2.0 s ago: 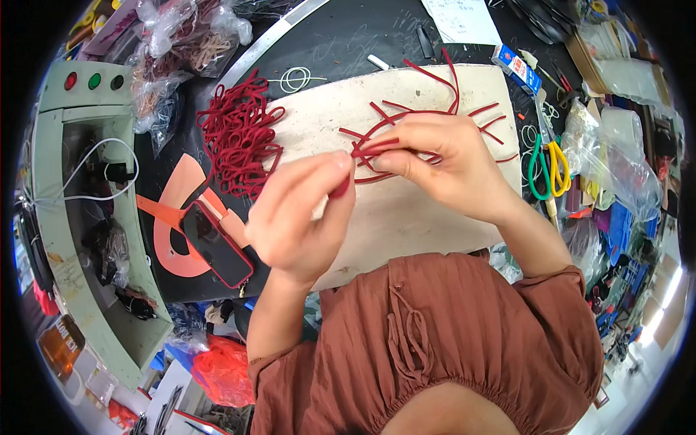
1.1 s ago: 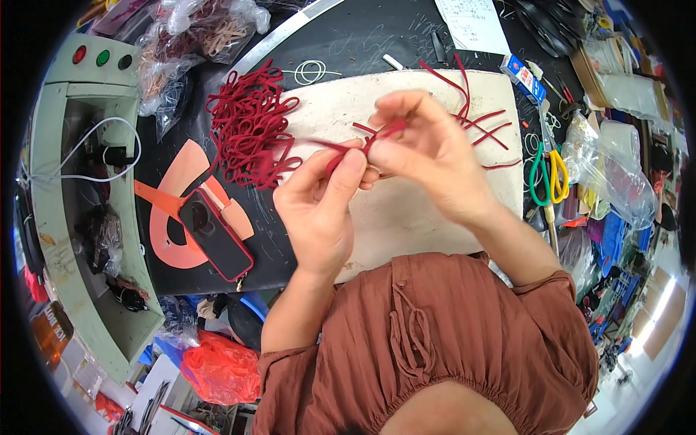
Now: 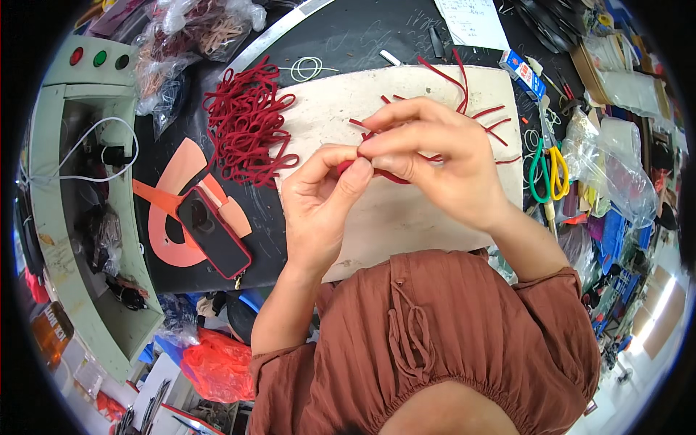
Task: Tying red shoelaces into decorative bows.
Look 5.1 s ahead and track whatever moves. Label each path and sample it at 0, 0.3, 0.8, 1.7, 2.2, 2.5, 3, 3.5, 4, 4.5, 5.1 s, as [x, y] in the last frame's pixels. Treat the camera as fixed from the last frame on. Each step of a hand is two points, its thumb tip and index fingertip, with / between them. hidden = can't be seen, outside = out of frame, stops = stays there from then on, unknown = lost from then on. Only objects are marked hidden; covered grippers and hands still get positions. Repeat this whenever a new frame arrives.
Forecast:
red shoelace: [364, 163] [372, 166] [381, 193] [374, 163] [375, 165] [373, 161] [372, 160] [368, 166] [355, 170] [377, 166] [385, 179]
left hand: [366, 170]/[368, 157] [369, 175]/[369, 159] [378, 195]/[371, 178] [358, 167]/[356, 148] [363, 177]/[362, 151] [359, 166]/[361, 149] [362, 168]/[362, 150] [348, 160]/[349, 149] [320, 152]/[331, 153] [373, 173]/[378, 169] [374, 190]/[375, 167]
right hand: [384, 160]/[373, 149] [385, 166]/[377, 155] [394, 183]/[388, 176] [395, 161]/[384, 158] [392, 157]/[384, 160] [391, 157]/[386, 155] [388, 169]/[385, 161] [386, 175]/[388, 174] [381, 182]/[388, 175] [396, 162]/[394, 164] [410, 167]/[404, 173]

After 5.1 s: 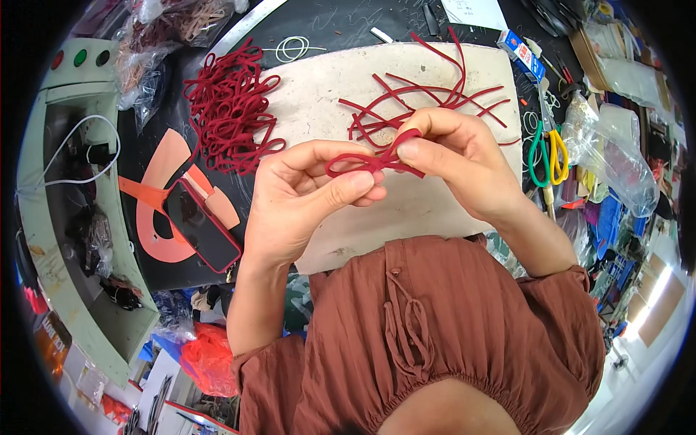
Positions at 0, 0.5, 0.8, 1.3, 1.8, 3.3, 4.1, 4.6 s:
red shoelace: [378, 162] [238, 120] hidden hidden hidden hidden hidden hidden
red shoelace: hidden [401, 148] [406, 129] [378, 114] [367, 113] [372, 145] [386, 192] [339, 130]
left hand: [365, 174]/[367, 149] [241, 128]/[234, 118] [334, 152]/[342, 139] [356, 131]/[348, 118] [358, 123]/[336, 100] [362, 161]/[354, 148] [383, 192]/[384, 184] [313, 133]/[316, 120]
right hand: [406, 149]/[398, 155] [416, 141]/[414, 132] [414, 139]/[421, 132] [418, 118]/[411, 105] [384, 125]/[379, 115] [379, 135]/[370, 128] [390, 105]/[358, 86] [364, 193]/[344, 178]

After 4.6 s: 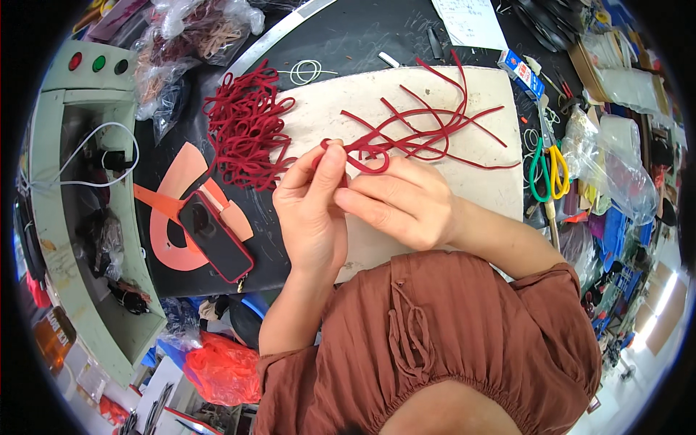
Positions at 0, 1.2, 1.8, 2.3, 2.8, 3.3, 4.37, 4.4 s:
red shoelace: [350, 152] [377, 189] [367, 178] [365, 171] [370, 175] [367, 171] [360, 177] [359, 177]
left hand: [327, 154]/[330, 142] [374, 213]/[361, 207] [354, 189]/[350, 167] [354, 186]/[352, 163] [359, 182]/[356, 167] [356, 176]/[353, 163] [335, 166]/[337, 166] [332, 165]/[335, 165]
right hand: [373, 210]/[355, 196] [398, 184]/[395, 183] [387, 181]/[383, 172] [385, 172]/[379, 167] [390, 170]/[385, 164] [383, 183]/[375, 170] [383, 187]/[390, 184] [384, 188]/[390, 185]

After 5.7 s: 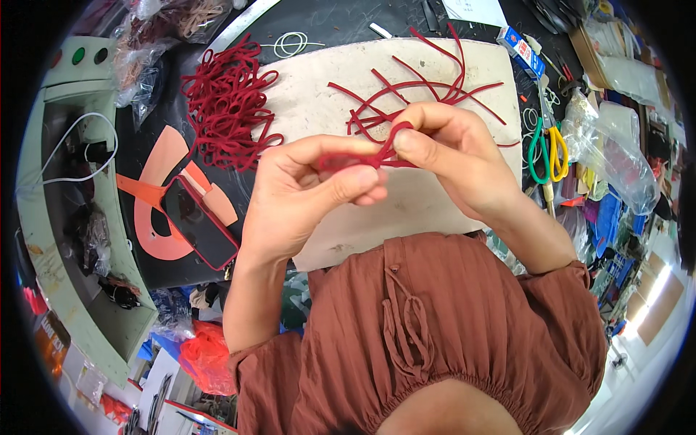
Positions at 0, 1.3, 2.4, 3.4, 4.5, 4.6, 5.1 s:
red shoelace: hidden [402, 123] [383, 100] [372, 137] [349, 124] [358, 143] [319, 117]
left hand: [370, 171]/[373, 155] [219, 123]/[208, 118] [353, 112]/[352, 98] [355, 152]/[356, 131] [338, 140]/[339, 119] [345, 147]/[346, 138] [293, 130]/[300, 110]
right hand: [399, 144]/[393, 148] [418, 133]/[417, 129] [415, 111]/[417, 95] [391, 147]/[392, 143] [379, 123]/[380, 104] [400, 80]/[391, 40] [343, 179]/[336, 154]

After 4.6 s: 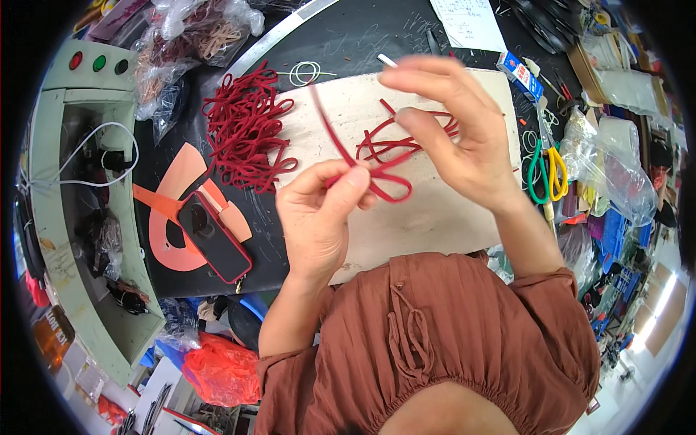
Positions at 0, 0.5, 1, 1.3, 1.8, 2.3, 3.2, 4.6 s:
red shoelace: [368, 172] [333, 147] [372, 179] [367, 184] [376, 193] [366, 182] [368, 170] [371, 174]
left hand: [356, 175]/[357, 166] [310, 158]/[316, 140] [375, 196]/[377, 180] [369, 187]/[366, 173] [362, 192]/[347, 181] [344, 187]/[348, 174] [358, 182]/[352, 155] [357, 177]/[361, 163]
right hand: [404, 116]/[396, 82] [353, 203]/[348, 181] [384, 178]/[376, 163] [379, 174]/[369, 167] [398, 193]/[386, 187] [386, 181]/[376, 170] [387, 171]/[379, 164] [386, 165]/[377, 163]

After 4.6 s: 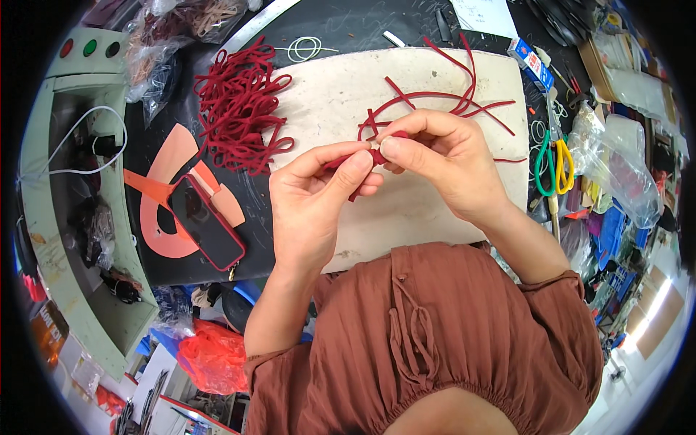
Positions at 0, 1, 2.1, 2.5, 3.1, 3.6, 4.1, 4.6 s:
red shoelace: [375, 157] [374, 155] [380, 152] [377, 145] [372, 152] [395, 145] [389, 145] [388, 144]
left hand: [360, 160]/[364, 144] [361, 160]/[360, 145] [362, 158]/[367, 138] [356, 140]/[360, 129] [330, 127]/[343, 133] [355, 136]/[361, 132] [350, 138]/[340, 117] [369, 156]/[366, 136]
right hand: [393, 148]/[382, 145] [392, 162]/[388, 158] [401, 157]/[401, 151] [396, 158]/[398, 153] [400, 172]/[404, 164] [415, 141]/[409, 148] [410, 142]/[403, 152] [419, 122]/[403, 125]

